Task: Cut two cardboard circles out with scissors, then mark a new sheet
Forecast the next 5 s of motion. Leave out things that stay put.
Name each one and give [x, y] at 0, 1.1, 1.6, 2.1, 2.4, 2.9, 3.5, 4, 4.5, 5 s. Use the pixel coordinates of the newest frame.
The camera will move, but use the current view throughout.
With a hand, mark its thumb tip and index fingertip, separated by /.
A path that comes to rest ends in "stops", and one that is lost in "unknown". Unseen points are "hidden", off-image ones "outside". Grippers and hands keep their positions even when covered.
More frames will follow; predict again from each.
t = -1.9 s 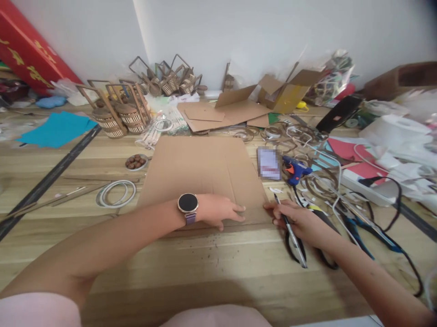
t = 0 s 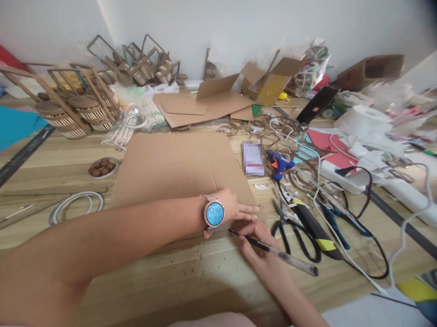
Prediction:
black and clear pen: [273, 252] [299, 244] [288, 242] [277, 246] [274, 241] [281, 256] [221, 258] [247, 244] [252, 253] [218, 248]
clear plastic ruler: [224, 221] [223, 221] [223, 220] [219, 220] [206, 226] stops
left hand: [203, 234]/[255, 223] [202, 234]/[256, 222] [202, 236]/[256, 220] [208, 228]/[251, 219] [190, 233]/[223, 226] [176, 241]/[210, 230] [177, 237]/[210, 228] stops
right hand: [242, 235]/[241, 242] [265, 229]/[264, 238] [258, 229]/[256, 237] [264, 222]/[256, 216] [266, 222]/[257, 217] [259, 224]/[251, 214] [197, 245]/[195, 251] [220, 235]/[220, 243] [221, 241]/[221, 250] [195, 241]/[194, 249]

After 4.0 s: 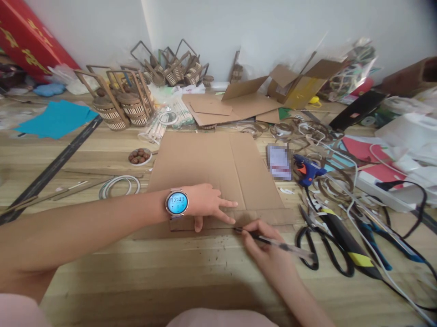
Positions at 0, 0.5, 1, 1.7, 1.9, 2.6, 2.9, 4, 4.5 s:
black and clear pen: [273, 243] [281, 252] [243, 241] [287, 255] [266, 243] [281, 236] [265, 236] [260, 240] [259, 238]
clear plastic ruler: [229, 219] [230, 219] [230, 219] [229, 218] [227, 218] [226, 214] [209, 219] [205, 224] [205, 222]
left hand: [200, 227]/[232, 224] [200, 229]/[232, 223] [201, 227]/[231, 224] [198, 227]/[233, 223] [197, 228]/[223, 209] [158, 226]/[163, 216] [161, 229]/[163, 213] [157, 235]/[170, 225] [156, 231]/[170, 222]
right hand: [245, 230]/[244, 238] [247, 235]/[247, 244] [221, 232]/[219, 239] [270, 229]/[257, 221] [251, 223]/[245, 222] [262, 218]/[259, 221] [246, 219]/[245, 222] [245, 222]/[240, 225] [244, 221]/[239, 224]

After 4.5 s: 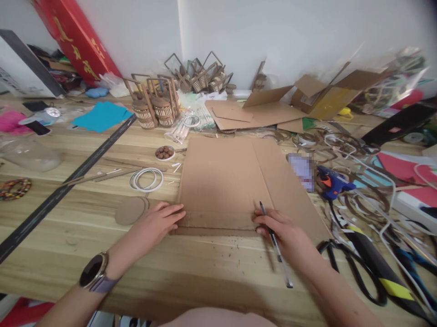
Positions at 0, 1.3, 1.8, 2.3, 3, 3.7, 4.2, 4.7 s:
left hand: [174, 221]/[187, 215] [173, 225]/[186, 219] [172, 225]/[186, 221] [175, 227]/[185, 222] [175, 228]/[185, 222] [176, 227]/[185, 224] [174, 216]/[203, 221] [183, 214]/[215, 222]

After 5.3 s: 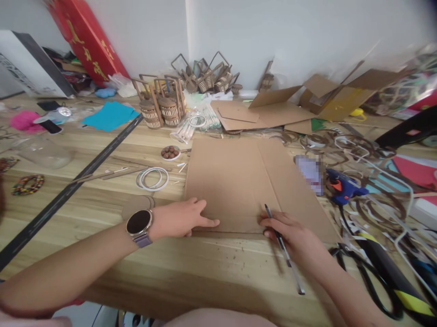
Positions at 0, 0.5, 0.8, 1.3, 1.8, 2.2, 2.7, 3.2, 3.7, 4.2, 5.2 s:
black and clear pen: [283, 249] [283, 249] [283, 249] [285, 249] [284, 248] [284, 248] [284, 248] [283, 250] [284, 254] [221, 250] [204, 250]
clear plastic ruler: [224, 223] [224, 223] [224, 223] [225, 224] [224, 224] [224, 224] [224, 224] [225, 224] [225, 225] [236, 225] [236, 225]
left hand: [189, 227]/[220, 223] [188, 226]/[220, 223] [189, 225]/[220, 223] [188, 217]/[218, 224] [189, 217]/[219, 224] [188, 220]/[219, 224] [188, 221]/[219, 224] [190, 220]/[220, 223] [187, 221]/[227, 225] [200, 221]/[226, 225] [206, 220]/[224, 228]
right hand: [269, 228]/[260, 229] [269, 228]/[260, 230] [269, 228]/[260, 230] [268, 228]/[260, 230] [268, 228]/[260, 230] [268, 227]/[260, 230] [268, 228]/[260, 230] [268, 229]/[261, 231] [266, 229]/[254, 218] [197, 242]/[191, 242] [187, 236]/[182, 238]

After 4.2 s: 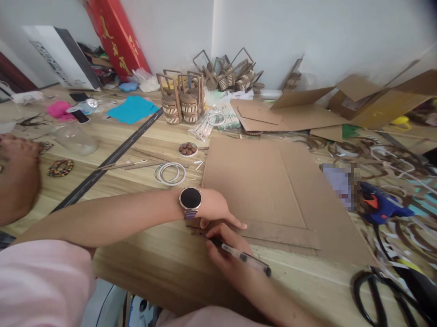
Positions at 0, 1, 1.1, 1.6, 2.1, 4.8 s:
black and clear pen: [239, 254] [221, 252] [217, 251] [221, 252] [264, 252] [302, 201]
clear plastic ruler: [254, 231] [252, 229] [253, 230] [254, 229] [255, 229] [268, 202]
left hand: [216, 221]/[242, 229] [222, 222]/[241, 232] [223, 222]/[241, 231] [227, 227]/[240, 230] [202, 220]/[241, 228] [227, 206]/[232, 199]
right hand: [214, 242]/[208, 241] [203, 235]/[199, 237] [201, 235]/[196, 236] [205, 235]/[200, 236] [237, 238]/[236, 245] [305, 203]/[304, 196]

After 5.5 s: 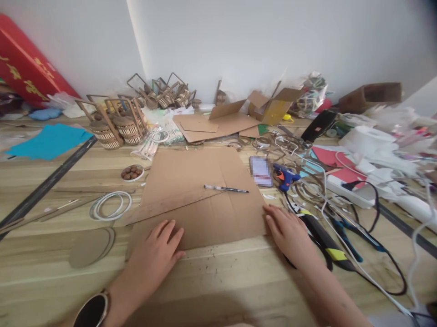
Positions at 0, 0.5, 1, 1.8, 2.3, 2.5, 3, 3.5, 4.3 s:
black and yellow utility knife: [324, 237] [319, 229] [305, 234] [272, 246] [242, 234] [238, 235] [236, 236] [234, 235] [229, 231]
right hand: [269, 215]/[264, 209] [312, 226]/[316, 228] [301, 216]/[296, 221] [261, 237]/[257, 228] [229, 236]/[227, 233] [225, 236]/[226, 235] [226, 237]/[227, 237] [223, 236]/[224, 235] [229, 232]/[221, 236]

